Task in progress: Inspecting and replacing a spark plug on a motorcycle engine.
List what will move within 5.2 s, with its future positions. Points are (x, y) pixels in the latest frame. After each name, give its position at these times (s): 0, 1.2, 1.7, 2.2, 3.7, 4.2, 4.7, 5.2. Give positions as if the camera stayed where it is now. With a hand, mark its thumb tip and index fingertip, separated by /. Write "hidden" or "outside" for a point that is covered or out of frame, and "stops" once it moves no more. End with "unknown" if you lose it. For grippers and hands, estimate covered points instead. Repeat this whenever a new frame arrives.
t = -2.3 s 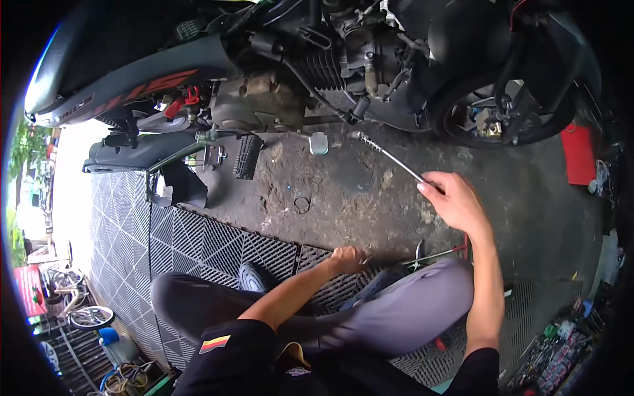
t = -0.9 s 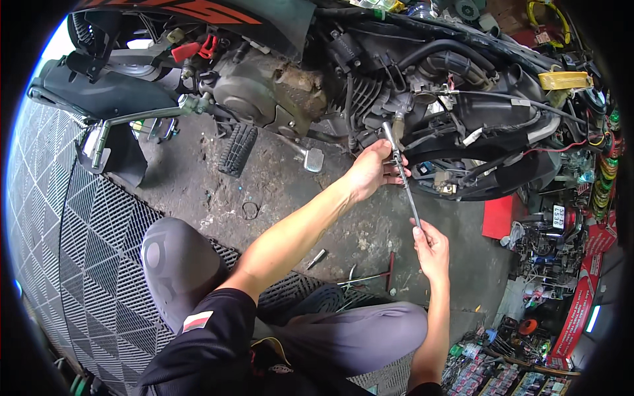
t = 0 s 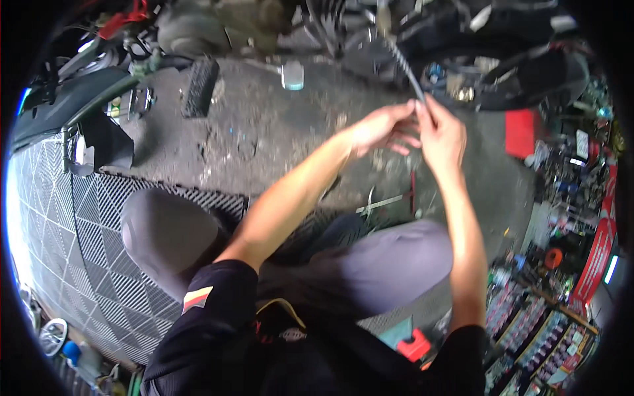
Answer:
red T-handle spark plug wrench: (409, 74) (419, 103) (413, 104) (410, 101) (420, 98) (419, 105) (423, 109) (421, 112)
large deep steel socket: hidden (404, 257) (430, 242) (459, 139) (488, 121) (411, 256) stops
left hand: (411, 99)/(426, 119) (420, 150)/(420, 131) (433, 162)/(428, 141) (432, 159)/(429, 141) (435, 118)/(424, 137) (426, 117)/(418, 139) stops
right hand: (423, 107)/(426, 96) (404, 268)/(405, 267) (428, 247)/(434, 240) (469, 139)/(465, 127) (493, 118)/(478, 116) (402, 255)/(404, 251) (421, 246)/(420, 248) (417, 253)/(413, 260)

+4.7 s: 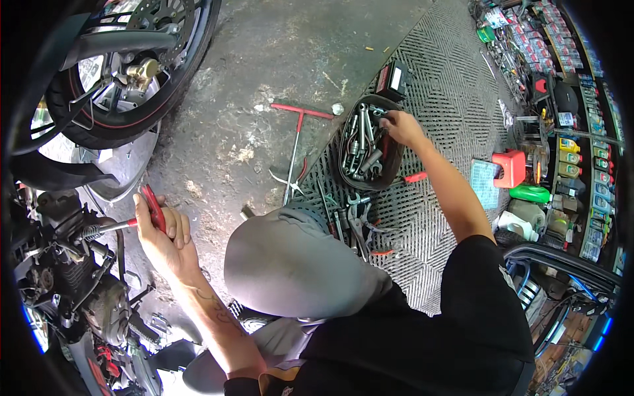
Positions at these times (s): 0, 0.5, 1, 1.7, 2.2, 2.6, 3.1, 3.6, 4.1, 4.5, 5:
red T-handle spark plug wrench: (119, 226) (123, 225) (123, 228) (132, 226) (135, 221) (129, 221) (131, 211) (133, 193) (127, 193) (128, 195) (129, 190)
slim deep steel socket: hidden hidden hidden hidden (405, 200) (352, 180) (182, 130) (172, 143) (173, 121) (170, 113) (213, 197)
left hand: (132, 199)/(161, 197) (136, 198)/(164, 198) (134, 200)/(164, 198) (132, 203)/(156, 200) (132, 202)/(155, 200) (172, 199)/(170, 195) (148, 187)/(175, 174) (148, 177)/(179, 162) (128, 202)/(165, 153) (147, 188)/(167, 161) (145, 184)/(163, 154)
right hand: (380, 122)/(385, 120) (390, 126)/(398, 132) (383, 138)/(393, 148) (365, 194)/(376, 197) (395, 217)/(405, 199) (367, 215)/(376, 209) (167, 96)/(172, 114) (142, 123)/(146, 124) (146, 98)/(153, 118) (138, 74)/(150, 92) (209, 184)/(213, 179)

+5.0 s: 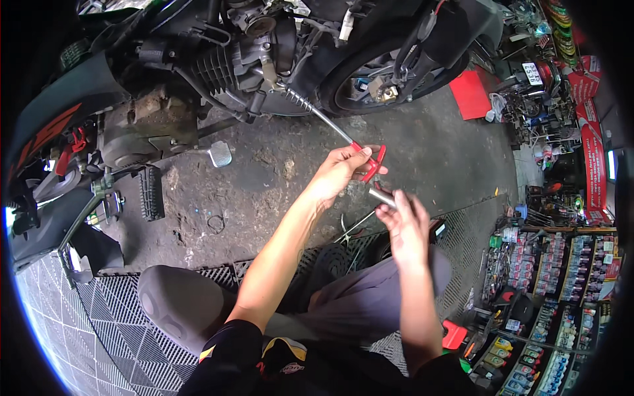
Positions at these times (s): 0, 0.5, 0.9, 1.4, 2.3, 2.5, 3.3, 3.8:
red T-handle spark plug wrench: (334, 126) (330, 125) (332, 127) (329, 125) (344, 124) (335, 123) (334, 110) (336, 110)
slim deep steel socket: (384, 198) (350, 206) (356, 194) (351, 194) (360, 181) (363, 182) (281, 212) hidden
left hand: (369, 147)/(380, 149) (370, 150)/(379, 151) (368, 151)/(374, 161) (367, 151)/(373, 157) (359, 189)/(356, 186) (361, 183)/(358, 189) (312, 176)/(307, 176) (343, 109)/(355, 116)
right hand: (401, 193)/(394, 192) (357, 215)/(355, 196) (366, 197)/(357, 181) (382, 169)/(380, 154) (391, 118)/(400, 139) (391, 117)/(401, 141) (371, 147)/(365, 128) (398, 141)/(363, 165)

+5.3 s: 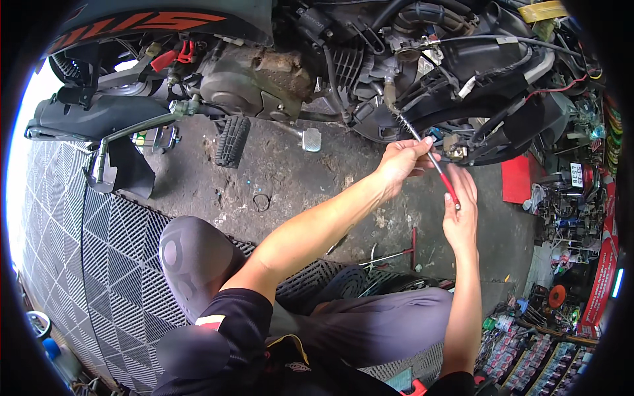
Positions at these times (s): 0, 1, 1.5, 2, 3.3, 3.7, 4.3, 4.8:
red T-handle spark plug wrench: (428, 152) (423, 149) (428, 145) (421, 146) (422, 147) (421, 148) (418, 149) (410, 149)
left hand: (429, 138)/(433, 151) (426, 139)/(432, 146) (426, 136)/(427, 143) (426, 134)/(430, 137) (426, 130)/(423, 135) (422, 131)/(426, 136) (419, 130)/(424, 135) (401, 113)/(405, 118)
right hand: (451, 194)/(456, 165) (464, 198)/(446, 187) (470, 197)/(473, 173) (434, 181)/(428, 183) (435, 195)/(434, 191) (440, 191)/(435, 188) (427, 196)/(423, 191) (424, 206)/(427, 200)

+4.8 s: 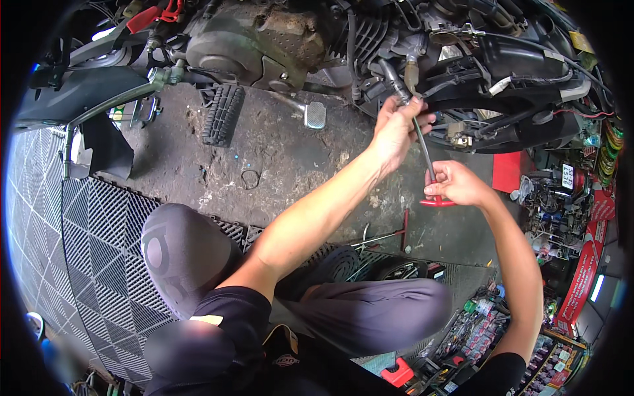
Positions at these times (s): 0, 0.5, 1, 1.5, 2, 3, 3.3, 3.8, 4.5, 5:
red T-handle spark plug wrench: (418, 134) (411, 152) (421, 190) (359, 226) (352, 232) (359, 229) stops
spark plug: (384, 65) (389, 83) (428, 131) (477, 162) (478, 165) (480, 190) (411, 189) (361, 112) hidden hidden
round metal basin: hidden hidden hidden hidden hidden hidden hidden (393, 86) (362, 105) (351, 123)
left hand: (415, 96)/(417, 100) (384, 89)/(403, 96) (431, 126)/(441, 128) (487, 182)/(483, 161) (488, 175)/(486, 166) (487, 189)/(489, 194) (408, 193)/(406, 187) (365, 115)/(362, 109) (340, 132)/(335, 124) (319, 149)/(317, 138)
right hand: (427, 194)/(429, 187) (410, 207)/(412, 204) (394, 221)/(389, 224) (360, 238)/(362, 235) (351, 248)/(355, 240) (331, 256)/(330, 252) (321, 256)/(319, 256) (318, 255)/(316, 255) (320, 253)/(318, 256) (325, 251)/(322, 254)

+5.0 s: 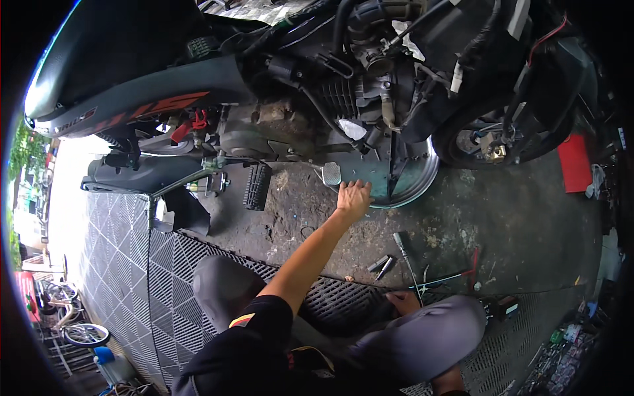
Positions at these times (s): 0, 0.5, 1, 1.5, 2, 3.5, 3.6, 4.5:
left hand: (371, 199)/(367, 189) (342, 223)/(347, 210) (309, 194)/(306, 186) (311, 191)/(309, 184) (313, 191)/(306, 184) (311, 190)/(307, 183) (311, 190)/(307, 183) (297, 213)/(307, 183)
right hand: (388, 296)/(387, 299) (402, 292)/(400, 285) (354, 180)/(355, 168) (366, 195)/(369, 185) (366, 199)/(369, 187) stops

